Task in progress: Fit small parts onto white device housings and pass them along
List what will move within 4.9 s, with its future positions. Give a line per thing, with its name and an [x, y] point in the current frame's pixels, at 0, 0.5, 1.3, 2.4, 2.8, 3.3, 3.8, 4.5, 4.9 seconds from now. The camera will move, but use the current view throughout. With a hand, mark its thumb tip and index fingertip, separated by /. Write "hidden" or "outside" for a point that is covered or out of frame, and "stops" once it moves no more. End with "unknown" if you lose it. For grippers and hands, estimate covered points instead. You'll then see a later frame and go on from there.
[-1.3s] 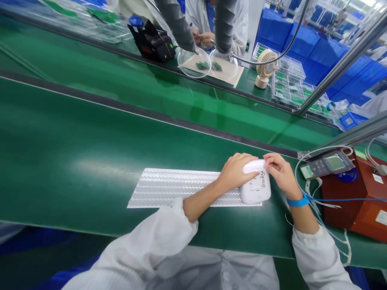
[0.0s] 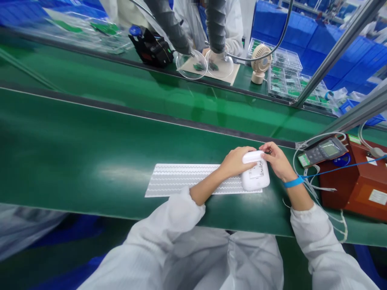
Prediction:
white square device housing: [255, 171] [236, 142] [236, 142] [240, 147] stops
left hand: [254, 164]/[257, 152] [232, 135]/[230, 125] [233, 137]/[231, 127] [238, 146]/[234, 132] [239, 147]/[238, 132] [239, 146]/[238, 132] [239, 145]/[237, 132] stops
right hand: [259, 155]/[263, 150] [255, 167]/[253, 168] [246, 174]/[244, 176] [246, 162]/[249, 165] [239, 136]/[238, 138] [236, 139]/[235, 141] [235, 139]/[234, 139] [235, 139]/[231, 135] [239, 136]/[233, 134]

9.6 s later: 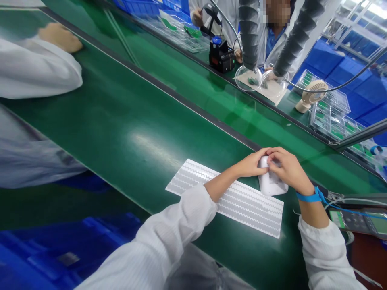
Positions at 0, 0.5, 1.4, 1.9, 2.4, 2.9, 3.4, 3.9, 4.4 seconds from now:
left hand: [268, 170]/[277, 153] [270, 170]/[278, 150] [270, 163]/[275, 148] stops
right hand: [269, 162]/[268, 164] [274, 162]/[269, 158] [273, 212]/[268, 212] [269, 212]/[268, 215] [273, 211]/[272, 215] [274, 212]/[272, 212] [286, 195]/[286, 196] [284, 194]/[283, 196] [283, 194]/[279, 196]

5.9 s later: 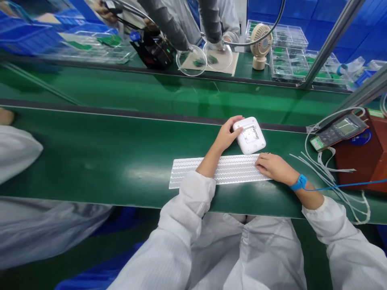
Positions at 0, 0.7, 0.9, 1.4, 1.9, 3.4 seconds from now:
right hand: [256, 167]/[256, 169] [262, 164]/[261, 165] [260, 165]/[260, 167] [260, 164]/[261, 166] [260, 164]/[262, 167] [254, 152]/[252, 154]

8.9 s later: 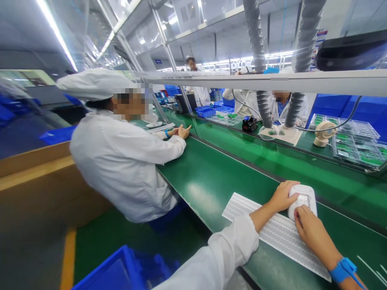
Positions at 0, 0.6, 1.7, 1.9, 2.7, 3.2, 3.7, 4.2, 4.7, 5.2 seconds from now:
white square device housing: [302, 203] [303, 203] [303, 201] [303, 199] [303, 200] [303, 200] [302, 202] [300, 203] [293, 185] [330, 167]
left hand: [299, 195]/[301, 184] [299, 196]/[301, 184] [298, 193]/[302, 183] [299, 193]/[302, 183] [298, 193]/[302, 182] [299, 193]/[302, 182] [298, 193]/[301, 183] [297, 193]/[299, 183] [281, 176]/[278, 168] [275, 174]/[279, 172]
right hand: [296, 214]/[294, 219] [296, 220]/[294, 223] [300, 218]/[298, 219] [301, 218]/[299, 219] [299, 215]/[298, 217] [300, 213]/[302, 214] [303, 206]/[308, 210] [304, 200]/[307, 203] [296, 180]/[305, 173] [326, 169]/[332, 161]

